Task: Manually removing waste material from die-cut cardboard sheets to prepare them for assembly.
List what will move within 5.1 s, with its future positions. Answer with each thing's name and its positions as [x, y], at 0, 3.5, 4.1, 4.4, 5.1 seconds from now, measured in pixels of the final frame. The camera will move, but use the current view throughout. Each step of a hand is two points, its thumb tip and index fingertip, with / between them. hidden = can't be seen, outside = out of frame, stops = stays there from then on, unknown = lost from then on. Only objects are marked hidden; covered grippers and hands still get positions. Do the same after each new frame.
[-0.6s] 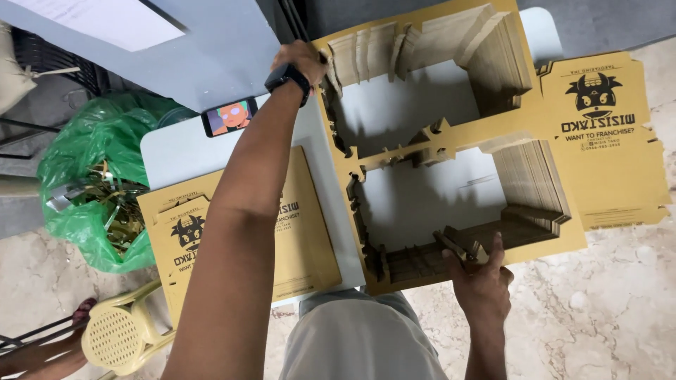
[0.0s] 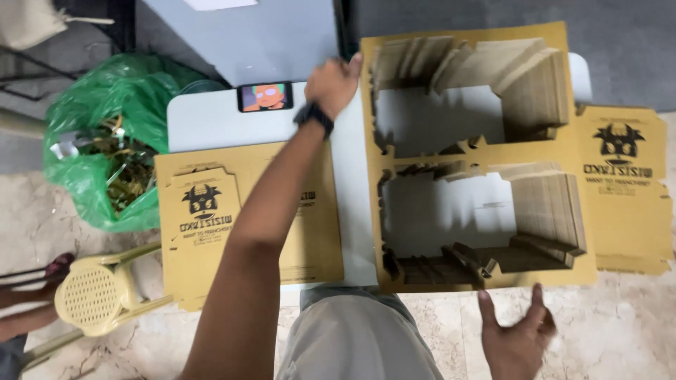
left hand: [360, 55]/[346, 78] [228, 305]/[227, 297] [190, 261]/[180, 259] [182, 264]/[176, 260] [168, 250]/[165, 255]
right hand: [483, 297]/[542, 288] [449, 302]/[441, 288] [318, 245]/[340, 236] [320, 247]/[349, 236] [317, 246]/[346, 234]

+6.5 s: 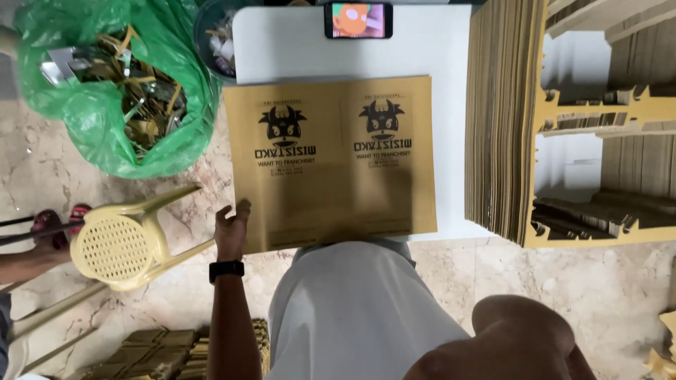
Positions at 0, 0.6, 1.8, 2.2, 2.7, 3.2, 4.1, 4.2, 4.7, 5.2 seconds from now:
bundle of printed die-cut cardboard sheets: [333, 163] [337, 161] [355, 158] [366, 208] [331, 174] [334, 174] [324, 173] [321, 174] [320, 174] [313, 175]
left hand: [249, 202]/[240, 204] [260, 177]/[249, 182] [239, 234]/[237, 236] [247, 225]/[234, 214] [236, 206]/[226, 220] [234, 218]/[215, 220] [357, 238]/[351, 243] [358, 237]/[354, 241] [359, 242]/[358, 247] [363, 255]/[367, 261]

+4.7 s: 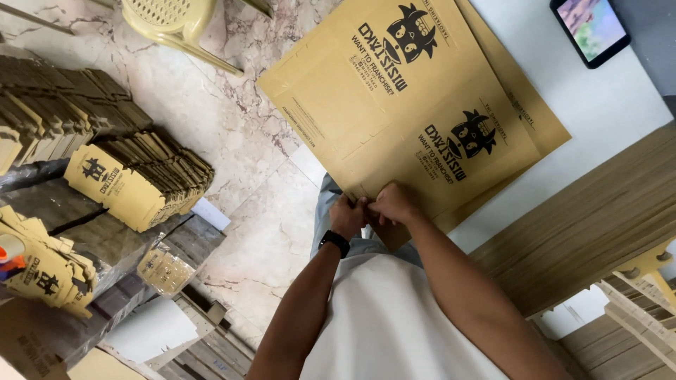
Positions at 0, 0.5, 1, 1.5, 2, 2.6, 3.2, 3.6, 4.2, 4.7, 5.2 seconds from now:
bundle of printed die-cut cardboard sheets: [401, 113] [396, 109] [407, 105] [408, 120] [415, 121] [421, 121] [421, 119] [424, 121] [412, 112] stops
left hand: [365, 197]/[357, 200] [360, 209]/[357, 217] [370, 205]/[361, 217] [388, 208]/[389, 200] [394, 244]/[451, 212] [393, 237]/[451, 209] [398, 245]/[452, 211] [402, 242]/[453, 212] [406, 233]/[452, 206] [409, 224]/[463, 204] [407, 214]/[461, 206]
right hand: [371, 208]/[377, 217] [370, 202]/[373, 208] [369, 201]/[381, 208] [405, 247]/[387, 249] [406, 245]/[382, 237] [401, 242]/[384, 245] [400, 246]/[384, 251] [405, 247]/[389, 253] [393, 227]/[380, 235] [406, 226]/[390, 236] [402, 227]/[388, 237]

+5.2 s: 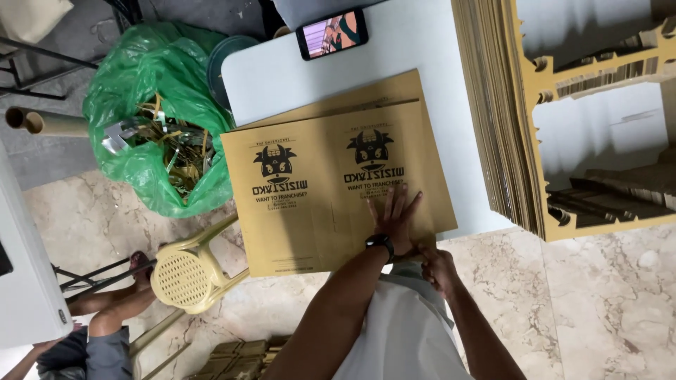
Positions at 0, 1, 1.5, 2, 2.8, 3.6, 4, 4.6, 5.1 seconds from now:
left hand: [407, 239]/[423, 195] [330, 206]/[313, 193] [405, 153]/[354, 133] [404, 151]/[348, 132] [399, 158]/[350, 133] [397, 156]/[353, 138] [414, 208]/[392, 153] stops
right hand: [423, 244]/[424, 262] [408, 153]/[428, 154] [417, 141]/[422, 134] [422, 147]/[425, 152] [428, 151]/[429, 158] [389, 166]/[402, 161] [403, 145]/[401, 149] [405, 142]/[393, 156] [405, 153]/[400, 165]

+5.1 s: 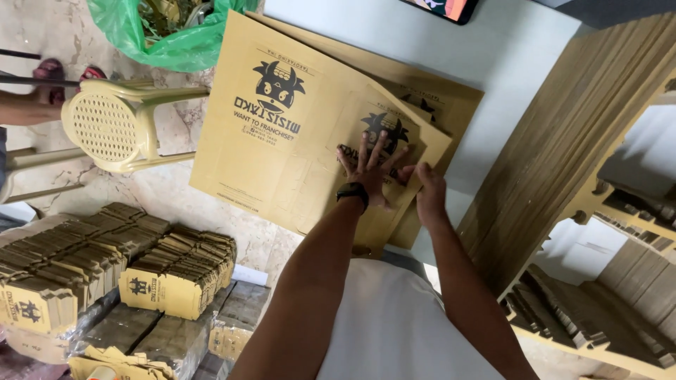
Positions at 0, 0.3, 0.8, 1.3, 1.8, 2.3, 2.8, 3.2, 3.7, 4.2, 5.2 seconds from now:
bundle of printed die-cut cardboard sheets: [315, 137] [318, 135] [319, 134] [318, 136] [319, 137] [316, 143] [315, 155] [316, 147] [312, 148] [303, 151] [298, 165]
left hand: [390, 211]/[406, 147] [391, 209]/[406, 145] [392, 208]/[406, 147] [395, 183]/[412, 147] [392, 203]/[406, 145] [392, 201]/[400, 154] [357, 100]/[361, 70] [358, 98]/[358, 83] [351, 108]/[348, 93] [312, 156]/[303, 153] [317, 171]/[298, 174]
right hand: [422, 162]/[408, 167] [424, 155]/[419, 174] [417, 158]/[416, 175] [421, 162]/[412, 186] [428, 154]/[409, 179] [423, 178]/[396, 197] [409, 180]/[394, 187] [408, 185]/[428, 186] [342, 156]/[335, 176] [331, 152]/[340, 177] [319, 162]/[333, 189]

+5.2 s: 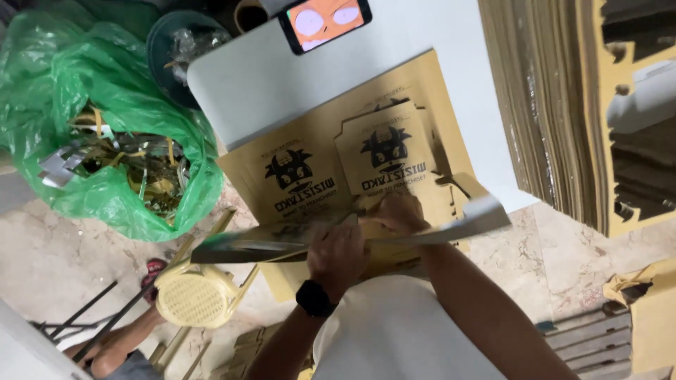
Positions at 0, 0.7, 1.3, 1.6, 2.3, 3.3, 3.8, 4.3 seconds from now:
bundle of printed die-cut cardboard sheets: [343, 234] [343, 237] [343, 280] [336, 211] [345, 193] [347, 199] [344, 202] [345, 195]
left hand: [363, 232]/[351, 246] [349, 245]/[335, 252] [349, 280]/[344, 291] [334, 179]/[328, 178] [355, 268]/[355, 264] [358, 262]/[358, 248] [369, 264]/[354, 258] [397, 257]/[390, 260]
right hand: [355, 214]/[383, 224] [352, 211]/[382, 218] [369, 235]/[384, 237] [360, 240]/[382, 234] [366, 248]/[388, 251] [385, 255]/[404, 246] [388, 245]/[399, 250] [382, 260]/[400, 254]

